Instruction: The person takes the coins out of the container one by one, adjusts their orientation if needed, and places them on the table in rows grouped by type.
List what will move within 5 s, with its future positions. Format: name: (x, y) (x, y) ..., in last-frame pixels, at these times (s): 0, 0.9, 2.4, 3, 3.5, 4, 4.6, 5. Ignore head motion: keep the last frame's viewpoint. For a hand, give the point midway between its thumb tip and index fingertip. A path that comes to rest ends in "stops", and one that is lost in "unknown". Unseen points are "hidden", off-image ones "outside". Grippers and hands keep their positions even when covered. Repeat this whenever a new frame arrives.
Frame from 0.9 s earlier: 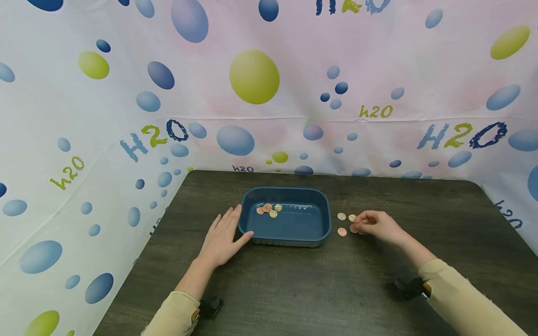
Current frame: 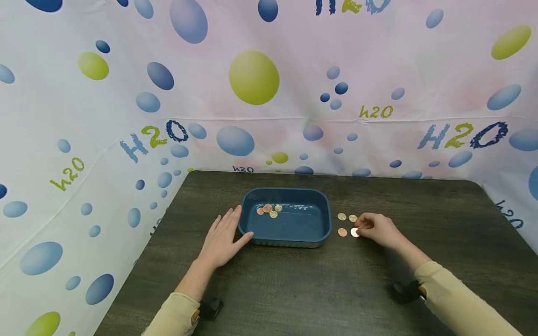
right hand: (356, 231) (356, 228) (283, 199) (265, 201) (263, 206) (264, 211) stops

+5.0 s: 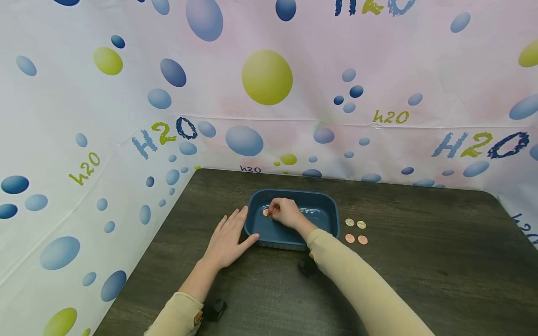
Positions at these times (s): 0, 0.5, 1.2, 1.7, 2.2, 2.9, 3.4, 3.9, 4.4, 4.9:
copper coin: (270, 214) (265, 213) (286, 199) (327, 198) (361, 207) (376, 225) (378, 238) (378, 241) stops
right hand: (270, 215) (265, 212) (286, 197) (328, 197) (362, 206) (376, 224) (380, 235) (380, 239) (377, 233) (350, 210)

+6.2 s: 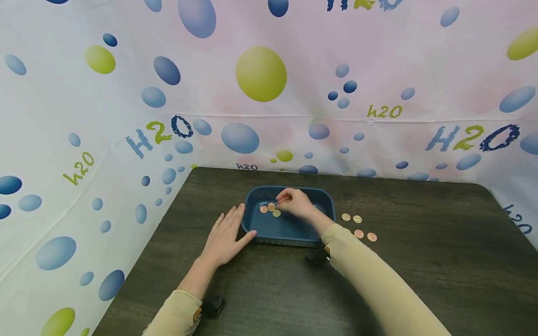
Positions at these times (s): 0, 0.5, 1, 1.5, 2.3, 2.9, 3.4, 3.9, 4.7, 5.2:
gold coin: (277, 213) (277, 213) (276, 214) (276, 215) (276, 214) (292, 204) (323, 195) (358, 204) (371, 220) (370, 220)
right hand: (276, 204) (275, 212) (274, 215) (276, 216) (274, 214) (292, 203) (324, 192) (359, 201) (371, 218) (373, 219)

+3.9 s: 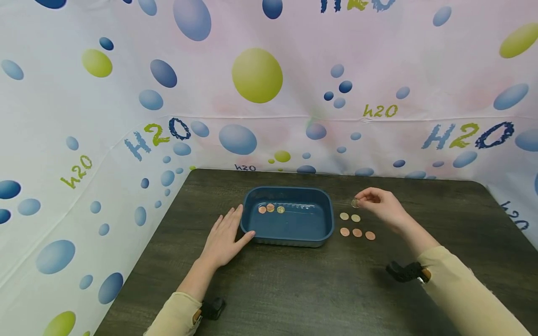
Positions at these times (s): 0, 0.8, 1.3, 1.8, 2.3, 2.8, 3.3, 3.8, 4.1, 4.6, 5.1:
gold coin: (355, 203) (368, 219) stops
right hand: (357, 200) (369, 216) (370, 217) (370, 218) (367, 214) (345, 195) (307, 188) (288, 191) (281, 199) (281, 206) (278, 212)

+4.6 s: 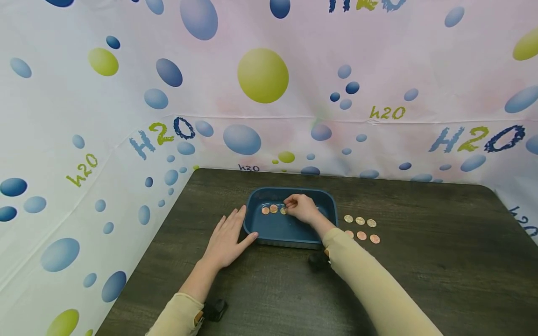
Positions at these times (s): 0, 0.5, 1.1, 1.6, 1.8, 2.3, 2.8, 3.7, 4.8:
gold coin: (284, 211) (284, 212) (285, 216) (286, 215) (285, 215) (285, 215) (283, 215) (309, 203) (383, 215)
right hand: (284, 208) (282, 213) (283, 217) (283, 217) (283, 216) (283, 216) (280, 216) (308, 201) (382, 212)

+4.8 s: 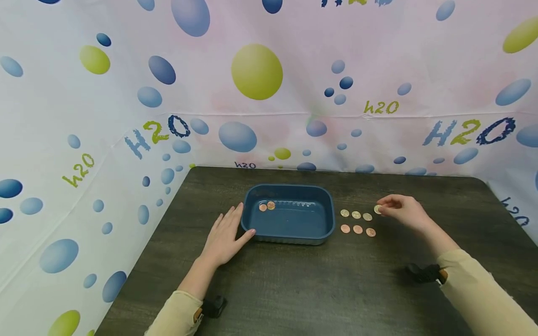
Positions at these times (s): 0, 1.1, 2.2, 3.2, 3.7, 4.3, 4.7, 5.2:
right hand: (377, 207) (378, 217) (378, 211) (294, 190) (269, 199) (267, 208) (268, 210) (270, 215)

